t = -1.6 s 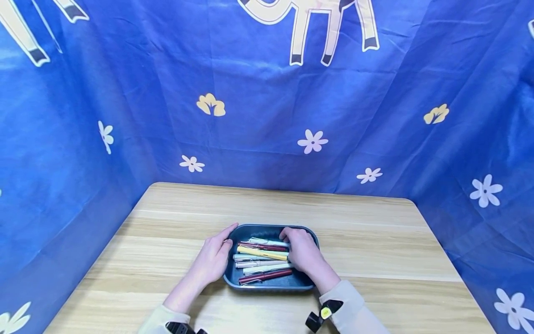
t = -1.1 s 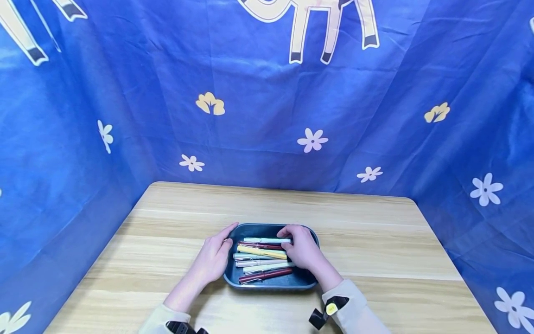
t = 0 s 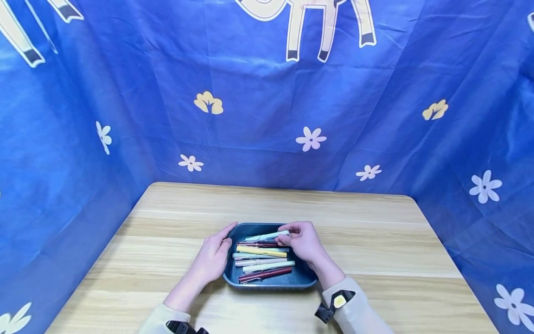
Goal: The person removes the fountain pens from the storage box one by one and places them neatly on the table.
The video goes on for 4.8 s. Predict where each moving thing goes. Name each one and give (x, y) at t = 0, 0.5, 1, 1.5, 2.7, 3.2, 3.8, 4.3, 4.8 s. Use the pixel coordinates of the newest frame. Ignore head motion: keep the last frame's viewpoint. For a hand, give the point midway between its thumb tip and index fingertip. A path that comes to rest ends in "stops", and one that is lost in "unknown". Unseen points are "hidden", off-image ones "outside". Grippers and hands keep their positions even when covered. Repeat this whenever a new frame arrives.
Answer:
pale mint fountain pen: (268, 236) (271, 232) (276, 227) (291, 225) (330, 224) (344, 227) (353, 231) (353, 234) (351, 236)
right hand: (264, 235) (270, 229) (277, 225) (291, 223) (327, 222) (341, 225) (349, 229) (347, 232) (344, 232)

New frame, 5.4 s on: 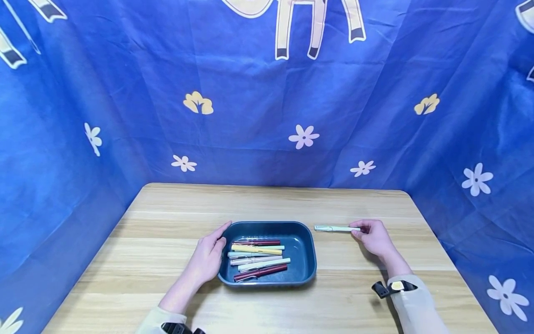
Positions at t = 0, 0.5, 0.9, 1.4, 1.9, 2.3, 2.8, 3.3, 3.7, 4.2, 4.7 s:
right hand: (338, 230) (339, 229) (331, 220) (318, 214) (305, 214) (291, 217) (271, 226) (261, 232) (258, 237) (255, 245) (254, 247)

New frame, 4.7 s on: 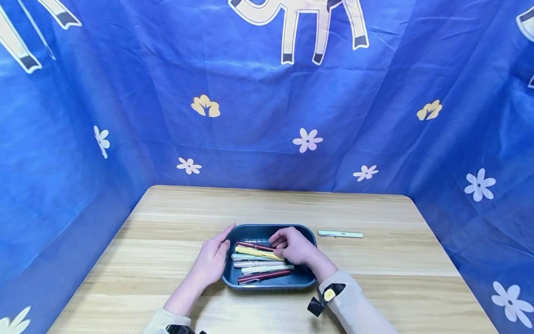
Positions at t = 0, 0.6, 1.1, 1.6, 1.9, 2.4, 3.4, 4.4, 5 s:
dark red fountain pen: (259, 247) (261, 247) (261, 244) (262, 241) (262, 239) (263, 235) (270, 227) (295, 219) (313, 219)
right hand: (258, 251) (260, 252) (258, 245) (257, 242) (258, 238) (260, 233) (271, 225) (299, 220) (316, 220)

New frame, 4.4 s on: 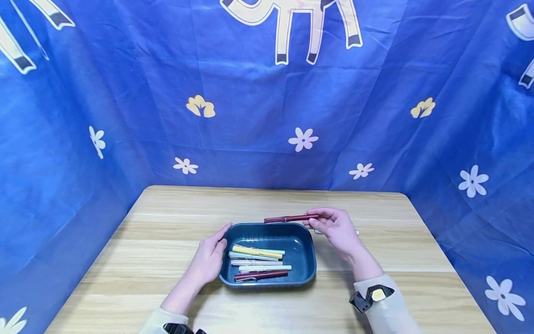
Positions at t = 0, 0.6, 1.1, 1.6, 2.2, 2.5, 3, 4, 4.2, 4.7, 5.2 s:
dark red fountain pen: (291, 218) (309, 215) (325, 217) (337, 222) (341, 232) (343, 235) (343, 239) stops
right hand: (295, 218) (312, 218) (327, 221) (337, 227) (341, 236) (341, 239) (342, 241) (341, 242) (342, 241) (343, 240) (335, 228)

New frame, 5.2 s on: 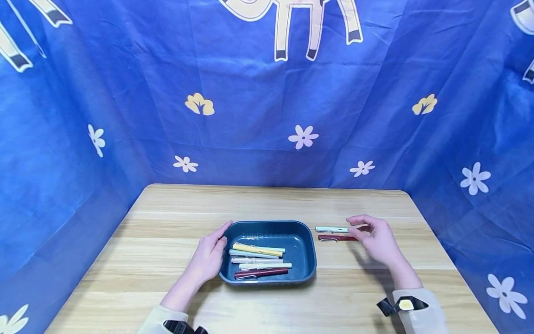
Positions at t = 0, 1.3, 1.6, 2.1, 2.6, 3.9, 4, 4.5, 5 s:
yellow fountain pen: (258, 250) (258, 250) (258, 250) (258, 250) (257, 250) (259, 240) (259, 239) (261, 234) (267, 230)
right hand: (335, 226) (287, 223) (275, 229) (257, 237) (255, 250) (255, 239) (255, 238) (258, 233) (265, 228)

